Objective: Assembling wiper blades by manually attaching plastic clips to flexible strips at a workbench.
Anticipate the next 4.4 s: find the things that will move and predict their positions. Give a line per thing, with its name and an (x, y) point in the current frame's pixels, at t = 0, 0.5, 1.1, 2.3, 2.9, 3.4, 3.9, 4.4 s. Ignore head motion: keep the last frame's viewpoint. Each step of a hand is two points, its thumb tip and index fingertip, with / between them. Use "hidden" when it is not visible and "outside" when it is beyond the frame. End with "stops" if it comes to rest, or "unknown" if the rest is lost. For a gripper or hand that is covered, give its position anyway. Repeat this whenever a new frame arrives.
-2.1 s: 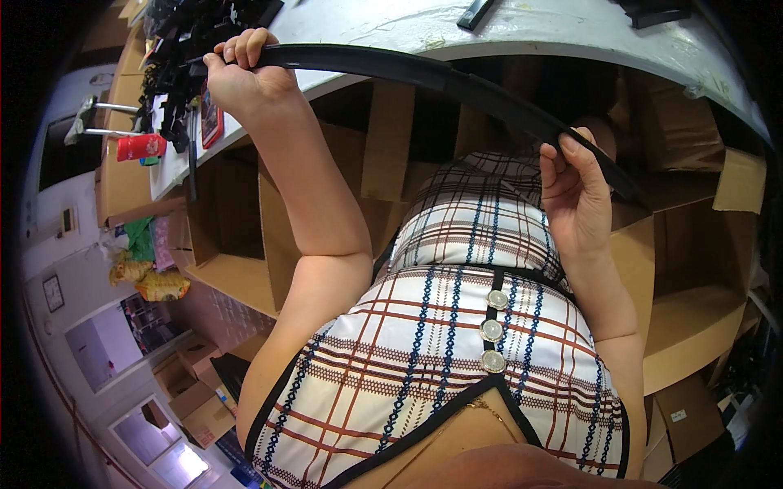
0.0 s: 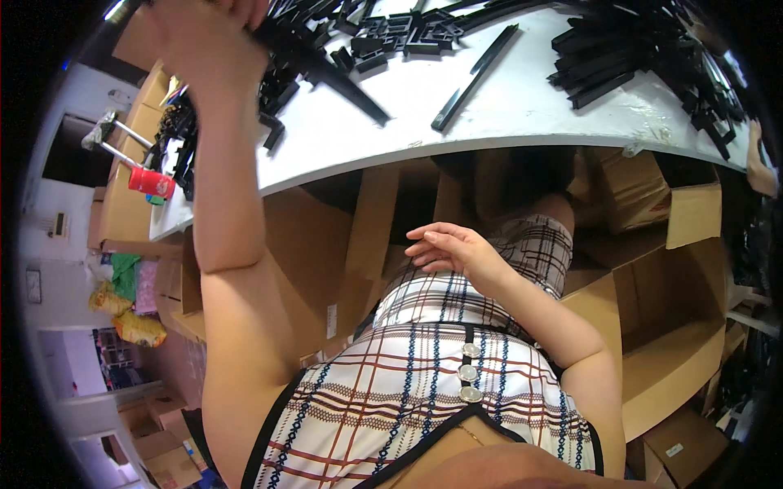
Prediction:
long curved black wiper blade: (251, 27) (440, 122) (265, 117) (286, 53) (358, 40) (304, 37) (257, 36) (372, 37)
black angled plastic clip: hidden hidden hidden (405, 96) (429, 106) (431, 97) (416, 84) (414, 115)
right hand: (429, 233)/(411, 237) (488, 142)/(476, 118) (416, 200)/(414, 197) (404, 104)/(405, 79) (448, 102)/(430, 85) (460, 90)/(433, 71) (417, 77)/(427, 65) (424, 109)/(432, 104)

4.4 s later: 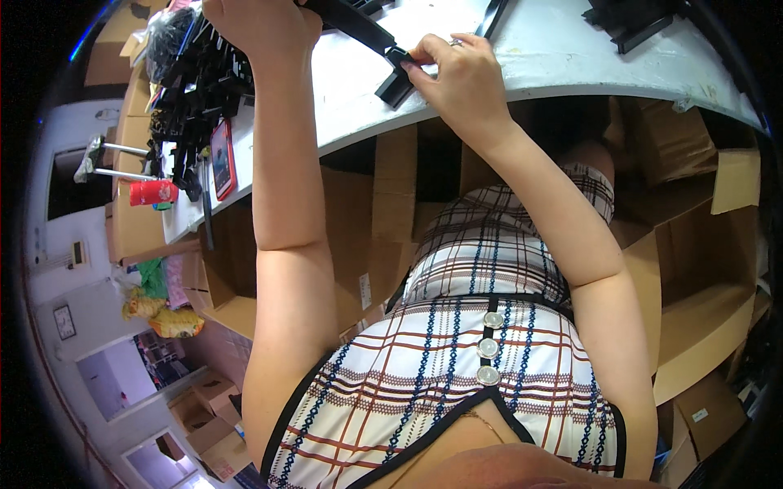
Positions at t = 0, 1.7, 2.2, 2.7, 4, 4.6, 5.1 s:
long curved black wiper blade: (312, 5) (330, 7) (343, 8) (342, 8) outside outside outside
right hand: (408, 66)/(416, 58) (407, 70)/(417, 63) (410, 71)/(420, 66) (409, 71)/(418, 66) (567, 119)/(561, 96) (553, 123)/(549, 96) (553, 144)/(548, 120)

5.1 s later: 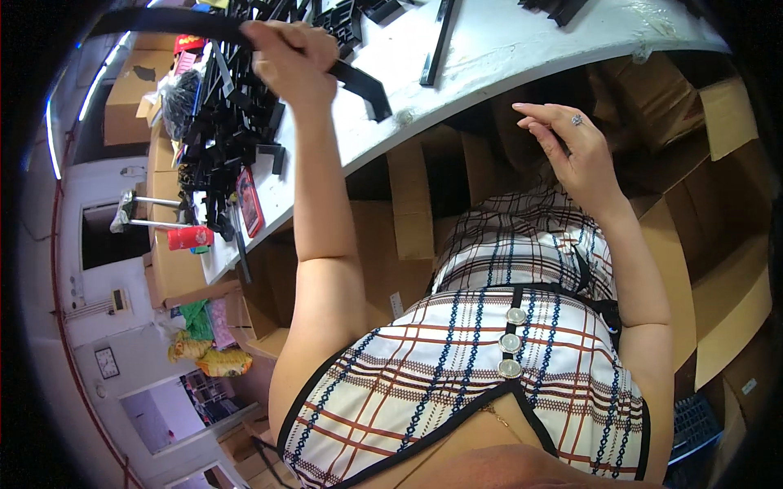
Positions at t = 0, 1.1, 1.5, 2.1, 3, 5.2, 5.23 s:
long curved black wiper blade: (239, 32) (232, 4) hidden hidden hidden hidden hidden
glossy black wiper strip: (442, 34) (442, 34) (442, 34) (442, 34) (462, 6) (554, 45) (560, 44)
black wiper strip: hidden hidden outside (547, 79) (423, 182) (484, 156) (487, 160)
left hand: (242, 40)/(299, 48) (193, 7)/(189, 5) (433, 83)/(424, 62) (432, 101)/(435, 87) (434, 158)/(429, 133) (478, 178)/(490, 173) (479, 176)/(492, 172)
right hand: (533, 130)/(521, 108) (524, 170)/(517, 159) (558, 29)/(555, 5) (550, 141)/(528, 130) (445, 18)/outside (545, 14)/(501, 21) (547, 12)/(503, 27)

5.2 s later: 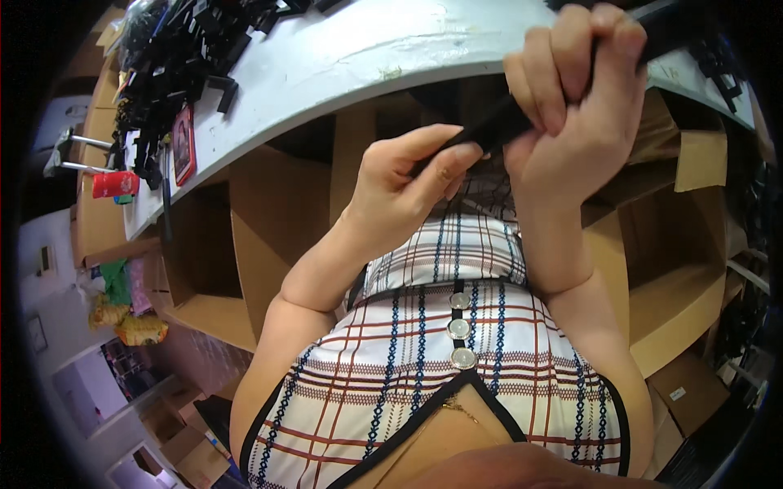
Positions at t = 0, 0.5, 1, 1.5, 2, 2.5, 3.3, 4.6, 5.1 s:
glossy black wiper strip: (606, 55) outside outside hidden (106, 43) hidden hidden hidden hidden
black wiper strip: (475, 137) outside (266, 80) (216, 124) (237, 86) (295, 17) outside (348, 10) (348, 16)
black angled plastic clip: hidden hidden hidden outside (427, 12) (400, 39) (368, 66) (367, 78) (372, 82)
left hand: (463, 151)/(475, 150) (330, 130)/(234, 64) (269, 115)/(296, 95) (234, 111)/(237, 102) (183, 49)/(234, 37) outside outside outside outside
right hand: (628, 29)/(582, 18) outside outside outside (427, 2)/(415, 27) (384, 57)/(394, 22) (384, 55)/(385, 45) (383, 63)/(385, 53) (387, 65)/(387, 55)

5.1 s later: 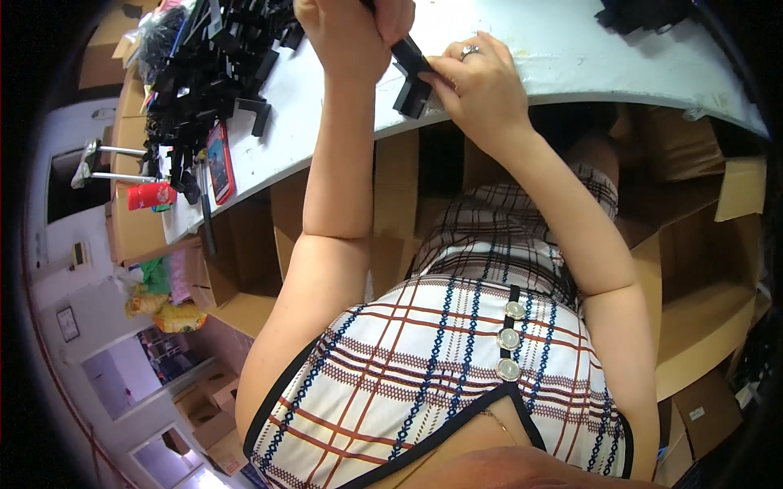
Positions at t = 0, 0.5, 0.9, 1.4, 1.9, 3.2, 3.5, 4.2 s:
black wiper strip: (394, 39) (387, 38) (380, 43) (313, 13) outside hidden hidden hidden
black angled plastic clip: (416, 90) (420, 95) (416, 99) (361, 61) (344, 4) hidden hidden hidden
black wiper strip: hidden hidden hidden hidden hidden (387, 122) (392, 172) (428, 151)
black angled plastic clip: hidden hidden hidden hidden hidden hidden outside (459, 23)
left hand: outside outside outside/(357, 2) outside outside (390, 96)/(390, 76) (391, 160)/(387, 140) (433, 151)/(436, 125)
right hand: (430, 74)/(429, 63) (571, 6)/outside (547, 10)/outside (488, 64)/(483, 45) (569, 72)/(569, 55) outside outside unknown

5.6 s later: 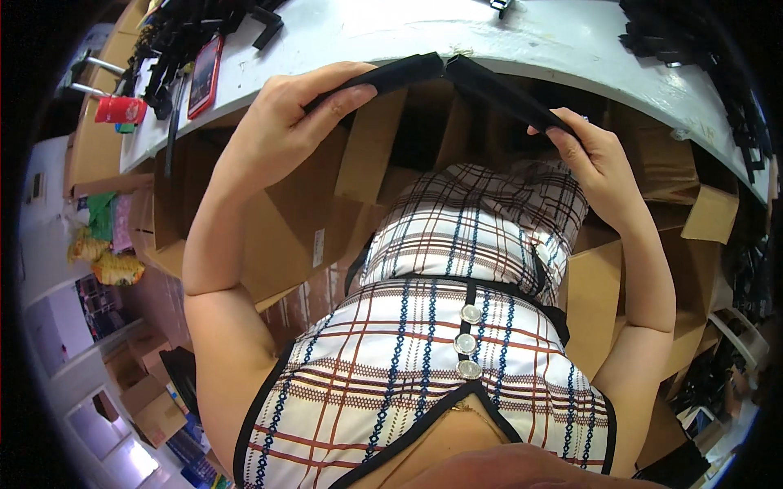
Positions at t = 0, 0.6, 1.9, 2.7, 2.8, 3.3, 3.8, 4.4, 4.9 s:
black wiper strip: (367, 83) (369, 97) (368, 89) (369, 106) (364, 114) (356, 156) (330, 122) hidden hidden
black wiper strip: (516, 103) (514, 117) (522, 123) (525, 135) (525, 140) (514, 181) (504, 170) (353, 76) outside
black angled plastic clip: (500, 6) (500, 6) (500, 6) (500, 6) (500, 6) (500, 6) (500, 6) (500, 6) outside
left hand: (359, 96)/(368, 75) (355, 106)/(375, 82) (347, 97)/(370, 78) (369, 112)/(388, 89) (374, 119)/(392, 96) (392, 167)/(406, 145) (371, 136)/(380, 108) (303, 2)/outside unknown
right hand: (550, 136)/(538, 125) (546, 141)/(532, 124) (552, 150)/(538, 134) (556, 156)/(541, 137) (557, 160)/(542, 141) (553, 199)/(540, 177) (537, 192)/(527, 173) (394, 70)/(398, 42) outside

